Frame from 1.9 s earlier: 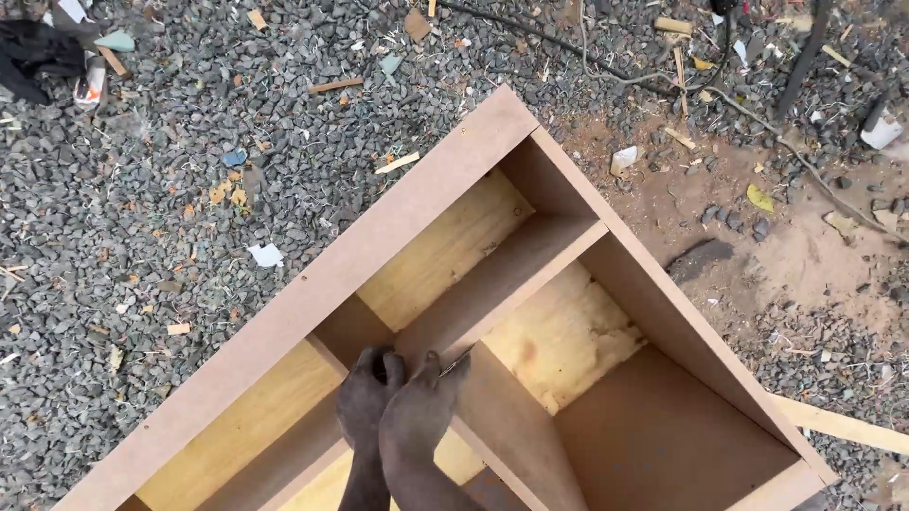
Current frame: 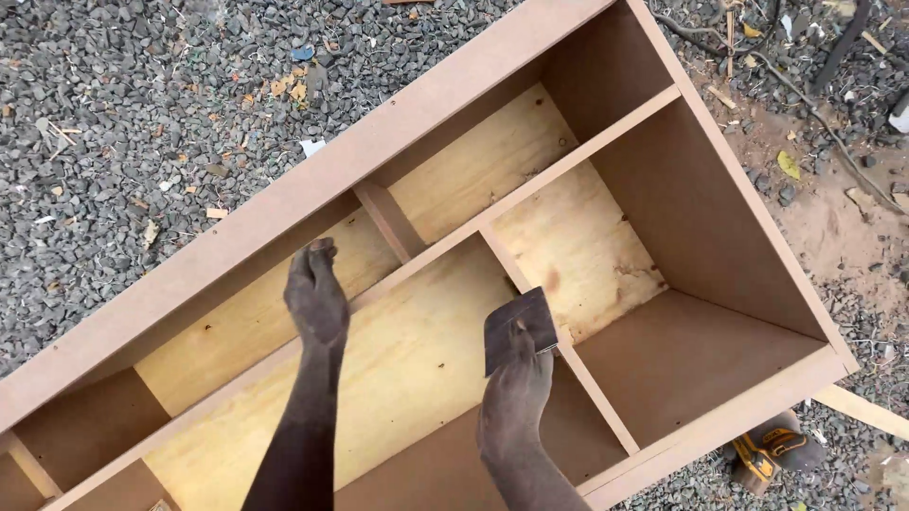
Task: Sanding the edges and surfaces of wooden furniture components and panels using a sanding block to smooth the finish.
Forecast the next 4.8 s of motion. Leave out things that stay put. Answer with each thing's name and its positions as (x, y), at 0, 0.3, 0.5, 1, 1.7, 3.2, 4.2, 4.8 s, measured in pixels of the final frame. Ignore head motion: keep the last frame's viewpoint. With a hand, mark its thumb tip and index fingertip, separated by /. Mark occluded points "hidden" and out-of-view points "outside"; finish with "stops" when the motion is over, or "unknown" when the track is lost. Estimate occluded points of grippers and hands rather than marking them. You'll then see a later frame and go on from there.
dark folded sandpaper piece: (520, 328) (499, 309) (467, 228) (297, 357) (406, 282) (193, 429) outside outside
left hand: (313, 247)/(331, 241) (269, 319)/(270, 339) (270, 318)/(276, 329) (267, 321)/(277, 337) (257, 322)/(276, 339) (57, 461)/(76, 483) outside outside
right hand: (523, 336)/(517, 321) (484, 305)/(487, 305) (483, 248)/(481, 234) (355, 302)/(366, 327) (309, 292)/(330, 307) (186, 414)/(204, 411) outside/(93, 507) outside

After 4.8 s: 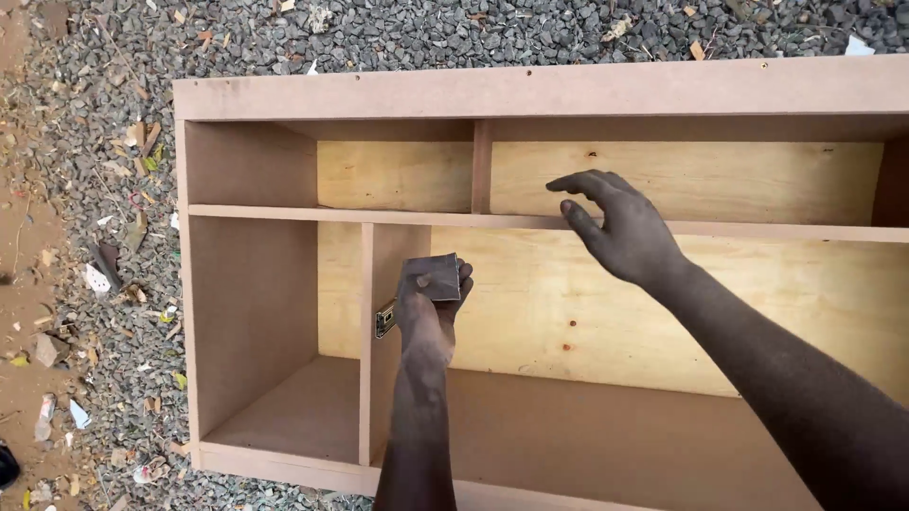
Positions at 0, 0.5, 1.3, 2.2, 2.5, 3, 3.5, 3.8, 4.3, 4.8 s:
dark folded sandpaper piece: (433, 278) (434, 228) (365, 214) (772, 233) (445, 213) (515, 215) (549, 225) (386, 267) (266, 227) (261, 211)
left hand: (429, 278)/(437, 264) (419, 188)/(434, 219) (388, 187)/(392, 209) (764, 209)/(765, 232) (507, 193)/(511, 224) (534, 206)/(522, 217) (551, 238)/(547, 223) (376, 260)/(377, 264) (256, 218)/(273, 228) (272, 181)/(291, 211)
right hand: (560, 214)/(553, 198) (611, 192)/(604, 211) (610, 177)/(604, 215) (879, 158)/(845, 186) (848, 169)/(833, 194) (867, 166)/(848, 192) (748, 195)/(731, 206) (498, 202)/(488, 215) (321, 199)/(343, 210) (334, 168)/(329, 183)

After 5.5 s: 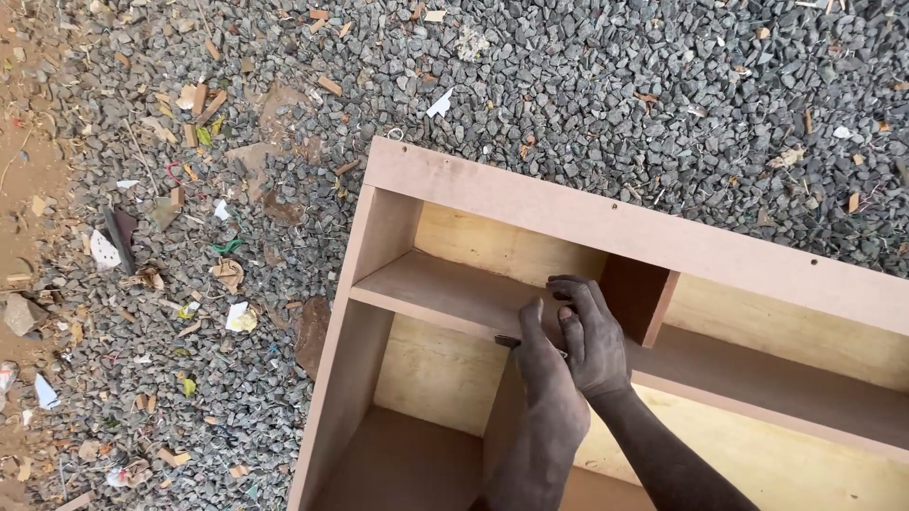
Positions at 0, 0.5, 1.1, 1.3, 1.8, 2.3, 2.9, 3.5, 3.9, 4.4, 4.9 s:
dark folded sandpaper piece: (514, 342) (511, 342) (399, 317) (479, 332) (506, 343) (437, 283) (421, 307) (530, 339) (900, 436) (888, 437) (865, 444)
left hand: (551, 292)/(549, 315) (494, 285)/(504, 306) (371, 262)/(386, 273) (463, 286)/(460, 301) (510, 305)/(495, 336) (428, 320)/(460, 285) (433, 335)/(441, 298) (545, 382)/(543, 327) (870, 466)/(886, 439) (885, 485)/(895, 452) (868, 479)/(871, 425)
right hand: (562, 309)/(544, 291) (553, 304)/(540, 290) (556, 305)/(540, 292) (571, 303)/(548, 291) (623, 331)/(620, 328) (641, 334)/(628, 319) (640, 330)/(619, 321) (826, 456)/(834, 414) outside outside outside

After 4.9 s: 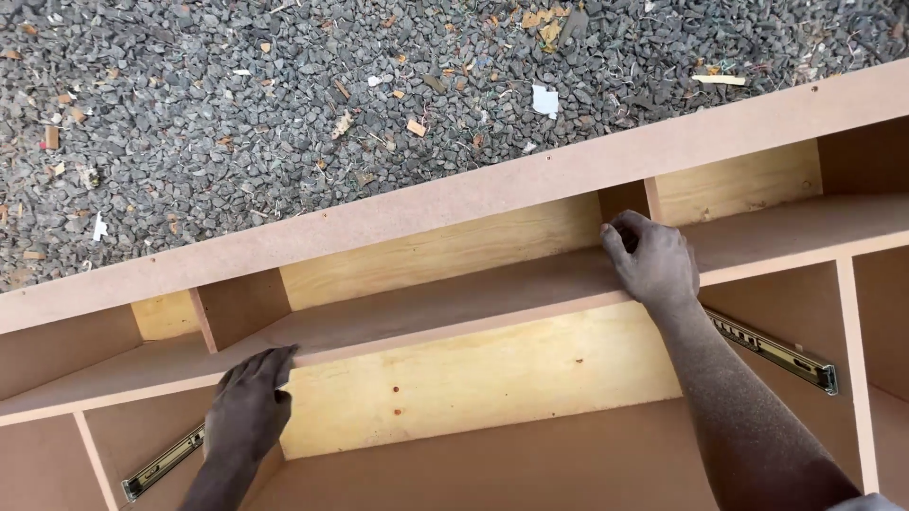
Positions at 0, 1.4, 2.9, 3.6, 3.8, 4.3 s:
dark folded sandpaper piece: (276, 366) (144, 385) (799, 264) outside outside (853, 327)
left hand: (295, 391)/(311, 342) (141, 408)/(162, 367) (843, 290)/(812, 242) outside outside (838, 366)/(861, 324)
right hand: (606, 224)/(610, 233) (675, 196)/(675, 199) outside outside outside unknown

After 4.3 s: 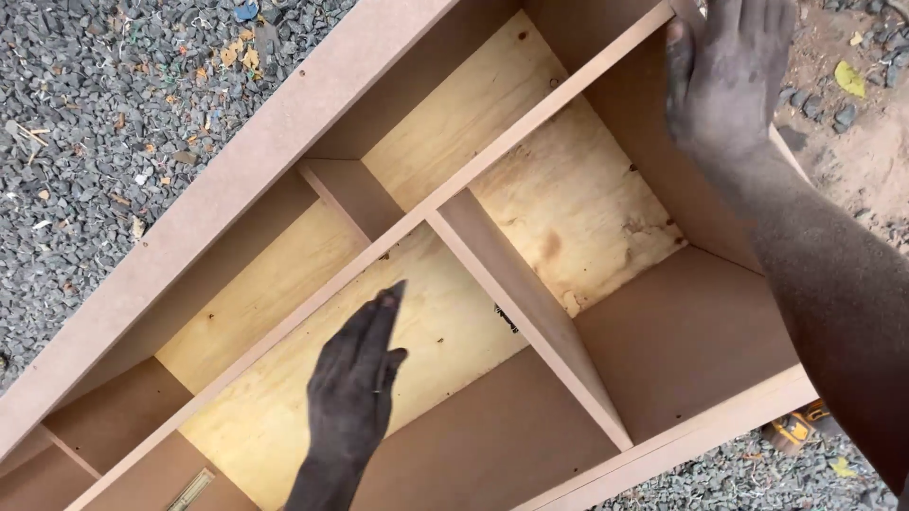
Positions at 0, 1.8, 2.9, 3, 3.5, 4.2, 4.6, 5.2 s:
dark folded sandpaper piece: (386, 301) (461, 285) (700, 419) (707, 419) (740, 441) (807, 346) (809, 350) (760, 395)
left hand: (390, 342)/(379, 300) (455, 258)/(454, 266) (659, 450)/(753, 450) (668, 450)/(762, 449) (761, 455)/(754, 389) (851, 359)/(811, 276) (836, 372)/(814, 280) (768, 400)/(793, 331)

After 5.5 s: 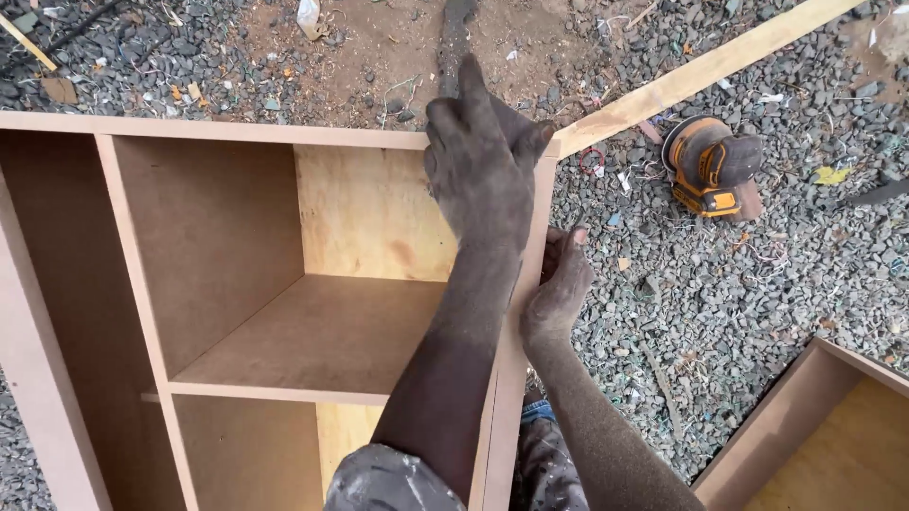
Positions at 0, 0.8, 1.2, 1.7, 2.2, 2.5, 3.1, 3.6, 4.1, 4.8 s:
dark folded sandpaper piece: (511, 131) (512, 243) outside outside (461, 494) outside outside (491, 470) outside outside
left hand: (554, 151)/(465, 94) (553, 248)/(472, 191) outside/(458, 475) outside (477, 478)/(425, 455) outside/(430, 492) outside/(447, 497) (490, 467)/(443, 444) outside outside
right hand: (585, 234)/(535, 238) (592, 308)/(539, 315) (573, 351)/(525, 349) (533, 369)/(542, 338) (507, 461)/(535, 410) (514, 456)/(503, 450) (520, 455)/(498, 441) (525, 470)/(515, 419) outside/(534, 474) outside

